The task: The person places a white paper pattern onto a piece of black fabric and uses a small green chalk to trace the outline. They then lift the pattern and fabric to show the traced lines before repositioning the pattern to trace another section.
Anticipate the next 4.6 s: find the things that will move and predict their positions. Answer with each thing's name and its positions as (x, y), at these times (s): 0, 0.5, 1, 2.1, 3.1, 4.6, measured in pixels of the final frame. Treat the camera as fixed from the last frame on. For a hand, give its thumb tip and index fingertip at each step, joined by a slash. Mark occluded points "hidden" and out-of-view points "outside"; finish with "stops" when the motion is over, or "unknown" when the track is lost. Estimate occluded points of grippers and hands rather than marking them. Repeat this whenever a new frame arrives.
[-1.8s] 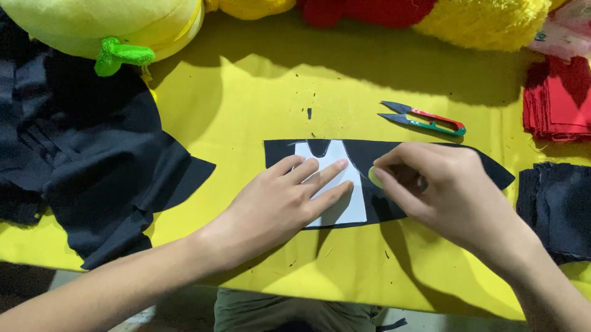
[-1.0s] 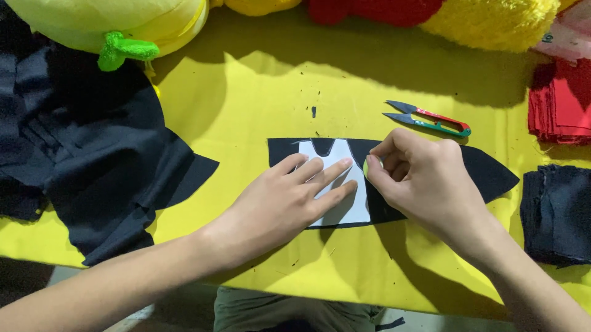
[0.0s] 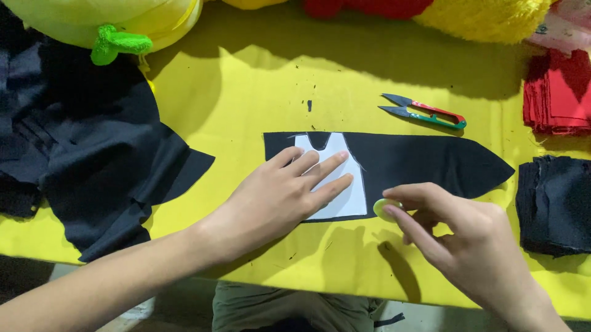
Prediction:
small round green chalk: (386, 209) (360, 217) hidden (361, 202) hidden (278, 133)
left hand: (307, 195)/(347, 177) (308, 194)/(347, 177) (315, 186)/(340, 180) (319, 193)/(328, 188) (360, 235)/(339, 214) (364, 242)/(337, 194)
right hand: (389, 218)/(387, 201) (381, 228)/(365, 217) (350, 233)/(329, 223) (362, 210)/(363, 199) (293, 212)/(285, 214) (286, 139)/(277, 129)

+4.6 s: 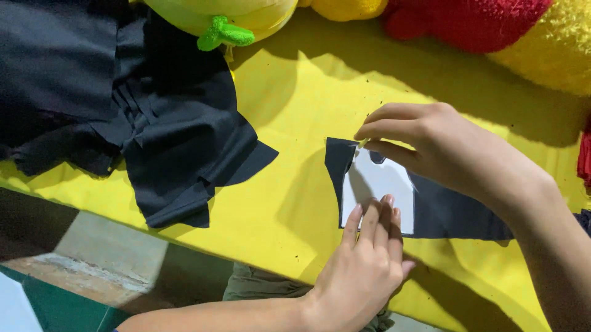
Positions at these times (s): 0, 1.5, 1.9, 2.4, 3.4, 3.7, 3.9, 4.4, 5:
white vest-shaped paper pattern: (378, 193) (378, 193) (378, 193) (378, 193) (376, 191) (398, 122) (394, 101) (408, 93) (455, 163)
small round green chalk: (361, 145) (357, 160) (392, 161) (436, 163) (456, 171) (457, 169) (458, 167) (462, 167) hidden
left hand: (413, 264)/(394, 212) (416, 261)/(394, 207) (413, 261)/(393, 210) (414, 258)/(398, 207) (364, 228)/(424, 171) (386, 160)/(460, 97) (400, 119)/(428, 100) (414, 105)/(411, 99) (471, 187)/(466, 171)
right hand: (369, 152)/(360, 141) (372, 184)/(353, 181) (346, 185)/(337, 178) (441, 157)/(439, 155) (462, 165)/(459, 168) (465, 163)/(460, 164) (466, 161)/(461, 161) (474, 161)/(464, 154) (513, 176)/(454, 181)

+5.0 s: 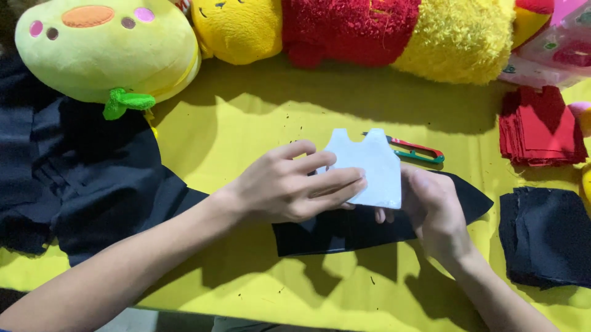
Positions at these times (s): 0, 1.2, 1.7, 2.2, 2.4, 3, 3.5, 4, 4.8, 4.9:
white vest-shaped paper pattern: (363, 172) (388, 188) (375, 198) (370, 200) (374, 199) (374, 201) (372, 203) (313, 229) stops
long black fabric piece with pointed end: (369, 218) (362, 210) (345, 202) (345, 197) (345, 197) (350, 204) (343, 188) (351, 191) (328, 186) (328, 187)
small round green chalk: hidden (419, 143) (379, 179) (386, 174) (424, 156) (418, 157) (422, 169) (427, 208) (413, 182) (407, 173)
left hand: (355, 198)/(352, 183) (301, 169)/(299, 155) (266, 164)/(275, 161) (336, 202)/(325, 176) (355, 259)/(360, 215) (279, 174)/(263, 170) (284, 126)/(282, 115) (322, 121)/(317, 85) (288, 148)/(279, 127) (286, 144)/(278, 133)
right hand: (410, 176)/(370, 188) (394, 172)/(401, 136) (368, 208)/(364, 179) (376, 205)/(372, 177) (413, 171)/(411, 150) (412, 179)/(402, 150) (420, 211)/(405, 164) (389, 257)/(409, 192) (388, 186)/(391, 170) (364, 153)/(370, 150)

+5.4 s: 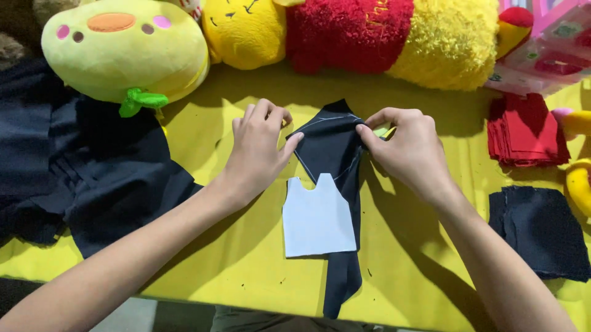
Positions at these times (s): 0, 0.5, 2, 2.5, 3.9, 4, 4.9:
white vest-shaped paper pattern: (318, 219) (318, 219) (347, 231) (372, 226) (340, 239) stops
long black fabric piece with pointed end: (332, 180) (330, 170) (347, 171) (355, 171) (346, 178) (351, 178) (353, 171)
small round green chalk: (383, 134) (387, 131) (400, 193) (416, 166) (376, 166) (392, 169) (342, 255)
left hand: (299, 134)/(289, 128) (304, 88)/(298, 84) (335, 246)/(328, 206) (359, 241)/(364, 201) (342, 206)/(342, 185) (345, 198)/(346, 183) (322, 185)/(313, 153)
right hand: (365, 131)/(364, 127) (364, 123)/(373, 120) (372, 198)/(385, 205) (402, 199)/(398, 154) (360, 205)/(371, 147) (369, 208)/(387, 150) (339, 276)/(328, 255)

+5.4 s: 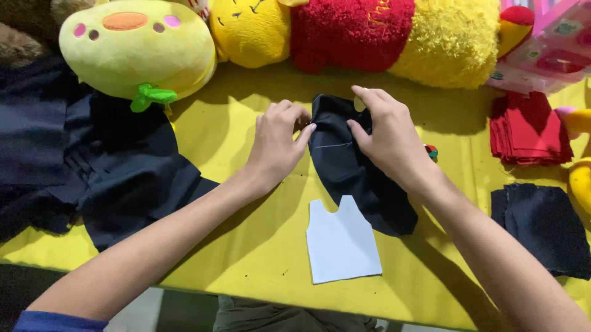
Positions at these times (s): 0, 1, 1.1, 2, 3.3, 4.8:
white vest-shaped paper pattern: (343, 243) (345, 252) (340, 250) (302, 232) (335, 156) (342, 163)
long black fabric piece with pointed end: (354, 166) (348, 151) (347, 151) (338, 155) (337, 167) (335, 161)
small round green chalk: (354, 235) (381, 208) (375, 210) (346, 209) (383, 158) hidden
left hand: (315, 127)/(308, 124) (338, 245)/(329, 219) (331, 244)/(323, 224) (278, 247)/(288, 224) (277, 170)/(324, 143) (316, 199)/(333, 152)
right hand: (352, 122)/(352, 84) (381, 226)/(367, 208) (374, 231)/(362, 211) (345, 235)/(333, 215) (371, 195)/(369, 148) (341, 200)/(357, 156)

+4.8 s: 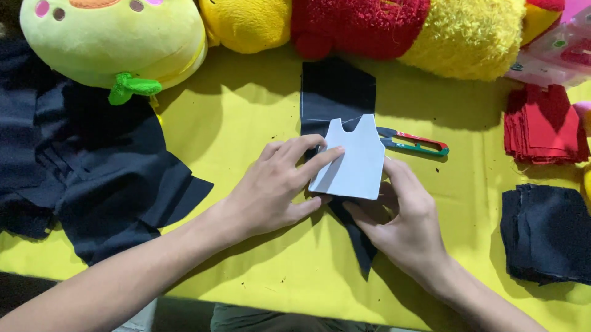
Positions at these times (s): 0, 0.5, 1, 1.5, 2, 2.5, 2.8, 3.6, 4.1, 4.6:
white vest-shaped paper pattern: (350, 160) (348, 155) (353, 159) (353, 160) (350, 164) (345, 164) (343, 168) (341, 173) stops
small round green chalk: hidden (391, 170) (411, 159) (414, 156) (434, 151) (361, 180) (375, 175) (403, 153) (405, 155) (385, 171)
left hand: (320, 199)/(341, 150) (336, 216)/(343, 217) (334, 213)/(335, 209) (342, 215)/(332, 214) (346, 258)/(318, 197) (329, 204)/(344, 146) (321, 202)/(335, 166) (327, 216)/(355, 179) (347, 297)/(371, 238) (347, 264)/(358, 204)
right hand: (349, 203)/(367, 155) (373, 189)/(379, 146) (384, 188)/(402, 140) (387, 190)/(406, 136) (405, 176)/(429, 131) (355, 208)/(348, 181) (367, 192)/(361, 170) (400, 157)/(404, 146) (405, 154)/(406, 154) (387, 175)/(389, 169)

